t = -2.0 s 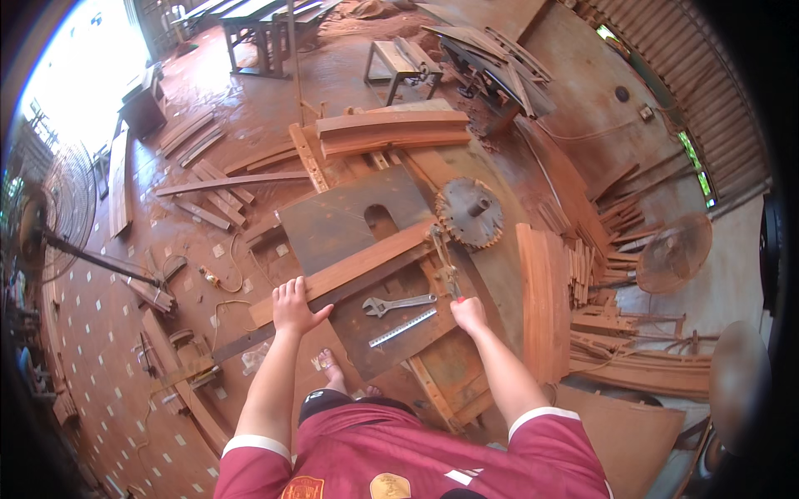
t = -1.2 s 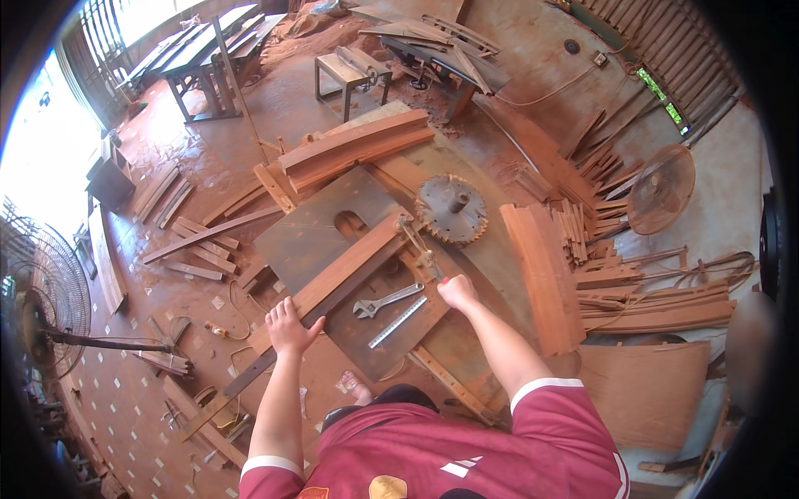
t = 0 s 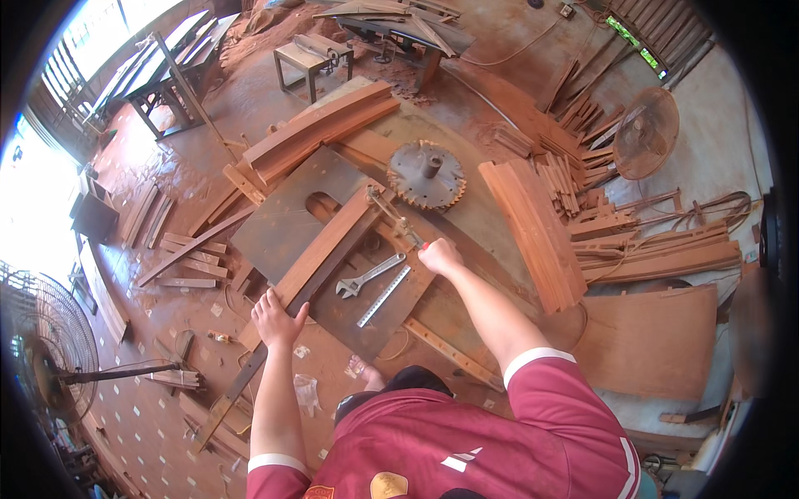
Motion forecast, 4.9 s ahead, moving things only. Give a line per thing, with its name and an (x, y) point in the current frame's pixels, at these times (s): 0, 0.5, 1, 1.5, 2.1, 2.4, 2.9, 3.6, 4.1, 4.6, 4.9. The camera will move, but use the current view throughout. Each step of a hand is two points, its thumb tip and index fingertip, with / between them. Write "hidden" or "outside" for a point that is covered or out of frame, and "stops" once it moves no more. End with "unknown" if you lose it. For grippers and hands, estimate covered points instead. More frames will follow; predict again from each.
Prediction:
curved wooden plank: (315, 256) (323, 267) (338, 277) (357, 294) (390, 315) (397, 313) (391, 300) (391, 303) (399, 307) (401, 322) (403, 324)
red-handled toggle clamp: (404, 227) (414, 236) (426, 247) (445, 263) (473, 287) (478, 291) (481, 298) (481, 298) (480, 294) (488, 294) (489, 292)
sliding metal saw table: (328, 249) (340, 260) (358, 275) (384, 293) (422, 319) (436, 324) (441, 318) (442, 316) (437, 321) (438, 330) (434, 334)
left hand: (305, 305)/(269, 288) (315, 315)/(279, 299) (329, 328)/(292, 313) (348, 345)/(312, 332) (379, 367)/(343, 357) (382, 371)/(347, 362) (374, 371)/(341, 361) (376, 371)/(343, 361) (384, 372)/(351, 363) (393, 369)/(357, 361) (397, 368)/(361, 360)
right hand: (422, 251)/(431, 253) (433, 262)/(442, 264) (444, 274)/(453, 275) (461, 289)/(468, 292) (488, 310)/(492, 313) (493, 314)/(494, 317) (490, 315)/(489, 320) (493, 316)/(492, 318) (492, 314)/(494, 317) (514, 310)/(505, 320) (518, 303)/(516, 318)

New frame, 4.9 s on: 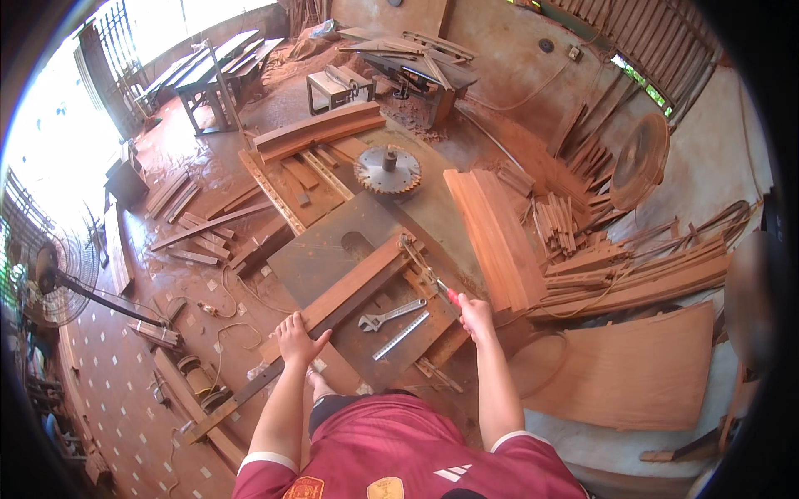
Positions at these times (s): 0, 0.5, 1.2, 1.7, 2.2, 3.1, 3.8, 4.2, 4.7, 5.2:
left hand: (329, 330)/(298, 312) (327, 331)/(296, 311) (330, 332)/(298, 313) (331, 331)/(299, 312) (334, 331)/(302, 311) (335, 329)/(302, 311) (332, 331)/(301, 311) (332, 331)/(300, 312) (331, 331)/(299, 311) (309, 327)/(283, 317)
right hand: (461, 293)/(458, 310) (439, 235)/(447, 233) (423, 266)/(444, 273) (417, 251)/(438, 269) (427, 243)/(441, 266) (426, 240)/(439, 265) (426, 240)/(436, 265) (424, 240)/(433, 263) (423, 243)/(435, 262) (433, 284)/(457, 283)

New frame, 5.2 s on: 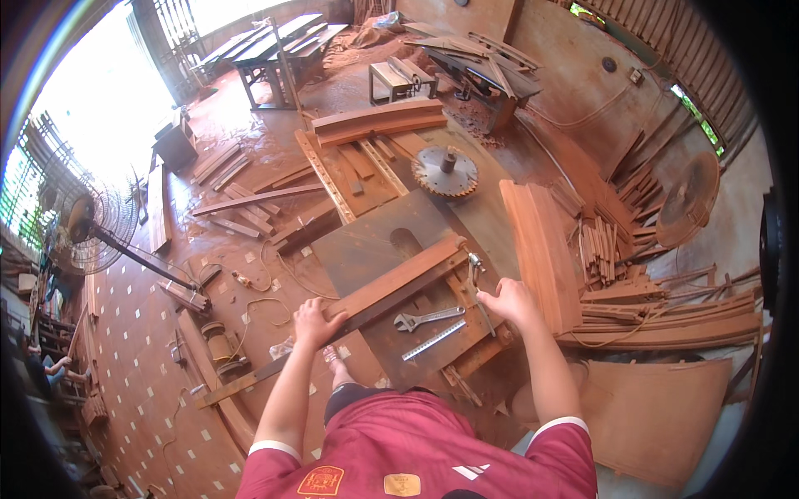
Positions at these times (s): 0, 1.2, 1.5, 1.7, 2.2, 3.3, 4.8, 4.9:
left hand: (346, 316)/(321, 301) (329, 325)/(319, 320) (331, 330)/(316, 312) (330, 327)/(314, 308) (329, 324)/(313, 307) (356, 317)/(330, 304) stops
right hand: (477, 295)/(500, 298) (487, 305)/(502, 309) (487, 307)/(502, 309) (487, 307)/(501, 309) (488, 307)/(501, 308) (496, 306)/(505, 319) (480, 319)/(489, 329) (481, 319)/(489, 329)

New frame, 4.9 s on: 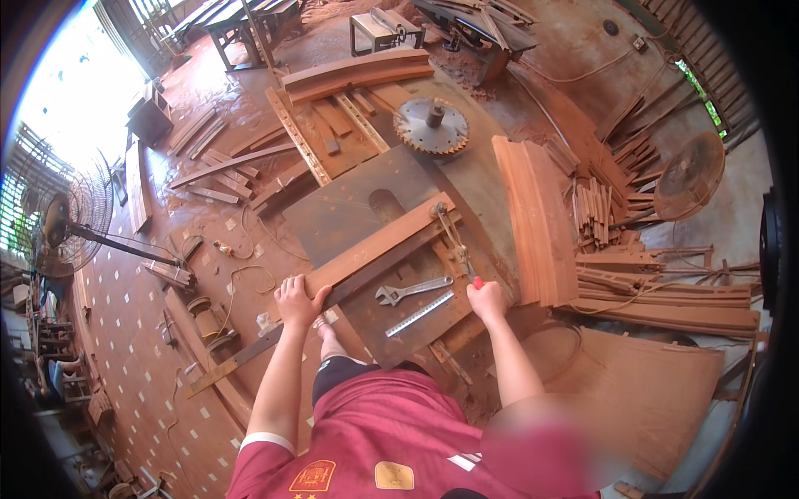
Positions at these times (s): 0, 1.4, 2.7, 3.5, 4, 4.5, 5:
curved wooden plank: (370, 248) (347, 218) (322, 186) (306, 177) (302, 175) (306, 173) (318, 184)
red-handled toggle clamp: (459, 249) (440, 218) (419, 187) (410, 172) (407, 170) (404, 169) (410, 180)
sliding metal saw table: (385, 252) (361, 219) (336, 186) (328, 171) (325, 170) (327, 169) (335, 184)
left hand: (329, 288)/(302, 277) (313, 255)/(285, 245) (292, 217)/(269, 210) (289, 201)/(268, 200) (285, 198)/(265, 198) (285, 199)/(265, 197) (293, 213)/(271, 210)
right hand: (469, 284)/(478, 294) (449, 251)/(458, 262) (427, 214)/(437, 226) (422, 197)/(432, 209) (417, 197)/(430, 207) (413, 195)/(426, 207) (421, 210)/(433, 222)

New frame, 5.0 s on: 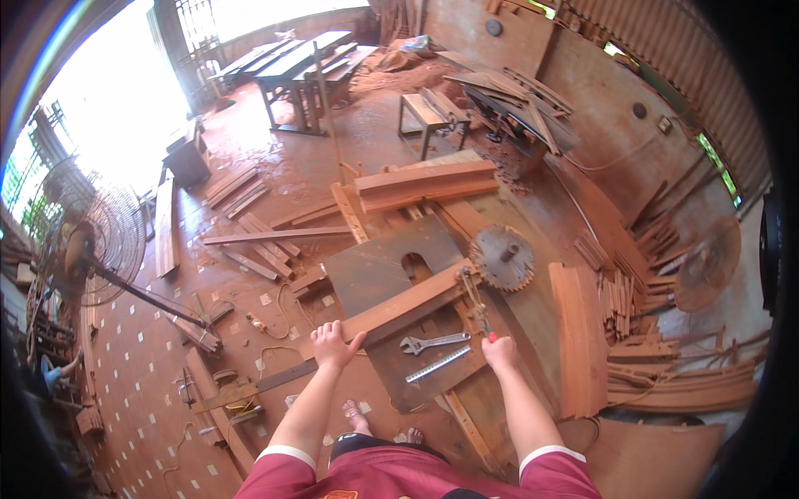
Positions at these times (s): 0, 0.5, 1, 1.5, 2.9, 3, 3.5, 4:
curved wooden plank: (391, 308) (404, 320) (415, 339) (431, 356) stops
red-handled toggle clamp: (477, 309) (483, 324) (492, 344) (504, 364) stops
sliding metal saw table: (409, 311) (418, 327) (431, 349) (447, 367) stops
left hand: (364, 334)/(339, 326) (369, 350)/(342, 339) (378, 372)/(351, 361) (388, 392)/(362, 382) (394, 398)/(367, 388) stops
right hand: (486, 339)/(494, 349) (490, 354)/(496, 362) (500, 372)/(505, 380) (509, 389)/(513, 396) stops

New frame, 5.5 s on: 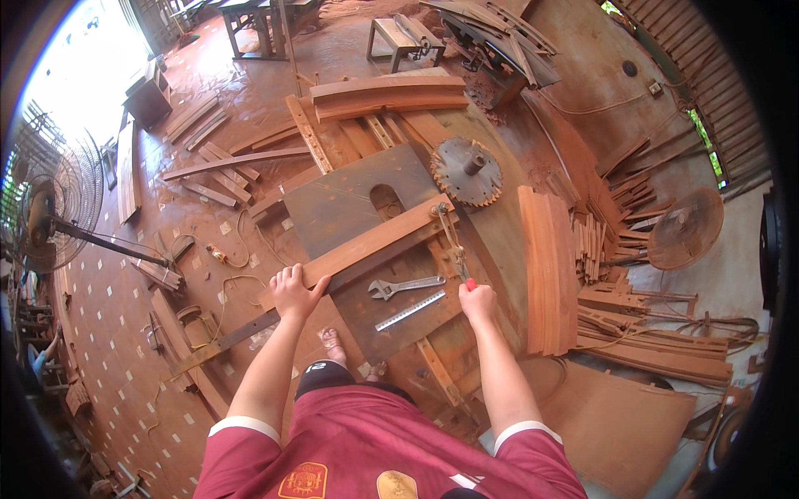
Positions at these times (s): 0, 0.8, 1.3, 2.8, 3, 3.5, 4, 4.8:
curved wooden plank: (361, 246) (346, 226) (341, 218) (335, 200) (332, 202) (337, 199) (351, 217) (372, 257)
red-handled toggle clamp: (457, 254) (448, 235) (442, 226) (434, 209) (432, 207) (433, 204) (440, 226) (462, 271)
sliding metal saw table: (378, 251) (365, 231) (359, 222) (352, 204) (352, 204) (356, 203) (368, 226) (396, 271)
left hand: (326, 278)/(298, 267) (316, 256)/(289, 246) (312, 245)/(285, 235) (303, 229)/(278, 221) (303, 228)/(278, 219) (306, 227)/(281, 218) (312, 249)/(285, 241) (330, 294)/(303, 285)
right hand: (464, 284)/(469, 296) (455, 264)/(463, 276) (450, 254)/(459, 266) (439, 238)/(449, 251) (438, 237)/(447, 250) (441, 234)/(450, 247) (447, 255)/(456, 267) (468, 299)/(471, 308)

